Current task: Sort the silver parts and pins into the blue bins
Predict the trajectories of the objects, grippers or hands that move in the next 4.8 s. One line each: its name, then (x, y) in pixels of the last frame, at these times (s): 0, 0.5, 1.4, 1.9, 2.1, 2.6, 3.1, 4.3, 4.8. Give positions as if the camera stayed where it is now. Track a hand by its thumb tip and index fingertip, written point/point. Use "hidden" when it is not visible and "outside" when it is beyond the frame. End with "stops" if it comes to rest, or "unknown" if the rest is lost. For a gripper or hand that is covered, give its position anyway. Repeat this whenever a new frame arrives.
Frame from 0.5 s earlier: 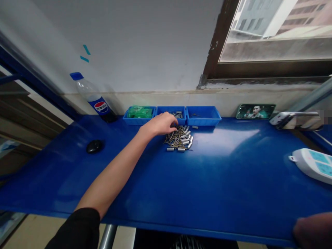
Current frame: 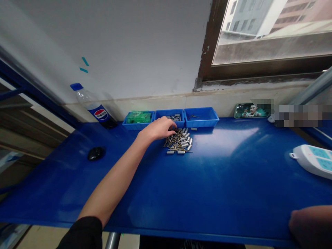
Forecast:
thin metal pin: hidden hidden hidden (183, 125) (182, 125) (194, 118) hidden hidden hidden
left hand: (174, 133)/(177, 130) (169, 131)/(173, 131) (169, 131)/(173, 131) (171, 129)/(176, 128) (177, 130)/(181, 125) (163, 135)/(168, 131) (166, 134)/(174, 132) (178, 128)/(183, 124) (180, 125)/(181, 124)

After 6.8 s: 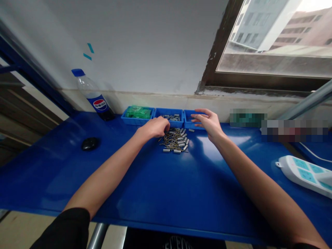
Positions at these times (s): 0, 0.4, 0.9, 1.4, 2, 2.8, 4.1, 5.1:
left hand: (162, 134)/(167, 132) (162, 133)/(167, 133) (170, 129)/(174, 130) (177, 128)/(180, 124) (162, 137)/(166, 130) (172, 130)/(180, 126) (163, 136)/(167, 136) (180, 129)/(178, 126)
right hand: (193, 116)/(194, 112) (192, 118)/(192, 114) (187, 123)/(185, 120) (182, 127)/(181, 125) (191, 118)/(192, 114) (187, 121)/(186, 118) (196, 115)/(197, 113) (182, 128)/(182, 126)

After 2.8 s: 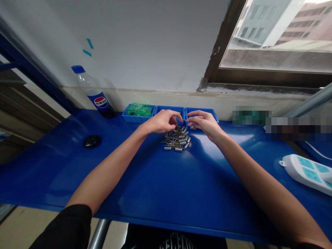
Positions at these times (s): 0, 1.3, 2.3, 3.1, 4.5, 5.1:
left hand: (173, 128)/(182, 124) (164, 134)/(169, 134) (181, 127)/(180, 124) (165, 129)/(172, 129) (183, 124)/(181, 124) (166, 130)/(172, 129)
right hand: (189, 119)/(188, 116) (198, 113)/(199, 111) (184, 126)/(184, 124) (195, 114)/(196, 112) (187, 123)/(187, 122) (196, 115)/(194, 112)

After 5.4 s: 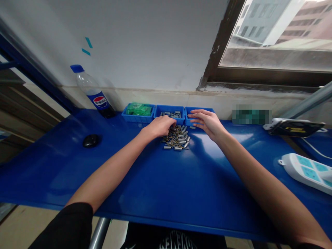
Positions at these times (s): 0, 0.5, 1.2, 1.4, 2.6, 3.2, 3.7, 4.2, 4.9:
left hand: (166, 129)/(174, 127) (171, 128)/(176, 128) (182, 123)/(181, 122) (180, 124)/(181, 122) (181, 118)/(183, 116) (179, 125)/(181, 123) (171, 129)/(177, 128) (175, 125)/(179, 125) (181, 126)/(182, 123)
right hand: (194, 116)/(191, 113) (192, 116)/(190, 115) (185, 123)/(186, 121) (188, 118)/(189, 117) (186, 117)/(186, 118) (188, 118)/(189, 117) (194, 114)/(194, 111) (191, 117)/(190, 115) (187, 121)/(187, 120)

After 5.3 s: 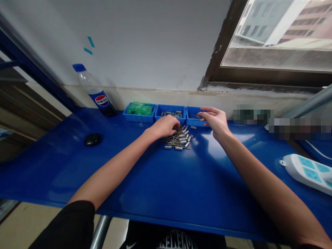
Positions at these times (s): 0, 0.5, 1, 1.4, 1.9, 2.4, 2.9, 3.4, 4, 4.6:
left hand: (174, 131)/(179, 130) (173, 130)/(179, 130) (174, 131)/(180, 131) (174, 130)/(180, 130) (176, 127)/(179, 129) (184, 123)/(182, 122) (180, 119)/(180, 118) (169, 124)/(176, 124) (166, 128)/(172, 130) (179, 125)/(183, 125)
right hand: (198, 114)/(199, 111) (195, 117)/(195, 115) (194, 118)/(194, 116) (194, 118)/(194, 116) (193, 119)/(192, 116) (188, 118)/(188, 119) (187, 119)/(186, 119) (189, 118)/(188, 119) (188, 118)/(187, 120) (186, 122)/(186, 121)

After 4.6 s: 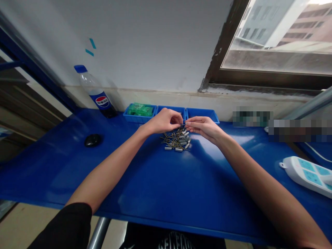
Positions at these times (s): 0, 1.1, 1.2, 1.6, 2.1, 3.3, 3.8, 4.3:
left hand: (179, 127)/(183, 126) (174, 128)/(178, 128) (176, 125)/(181, 126) (181, 125)/(186, 122) (171, 130)/(174, 129) (182, 126)/(181, 123) (168, 128)/(172, 129) (176, 129)/(183, 129)
right hand: (187, 124)/(186, 123) (194, 117)/(193, 115) (192, 119)/(191, 117) (185, 124)/(186, 123) (199, 114)/(196, 114) (185, 125)/(183, 124) (200, 114)/(198, 112) (197, 114)/(195, 114)

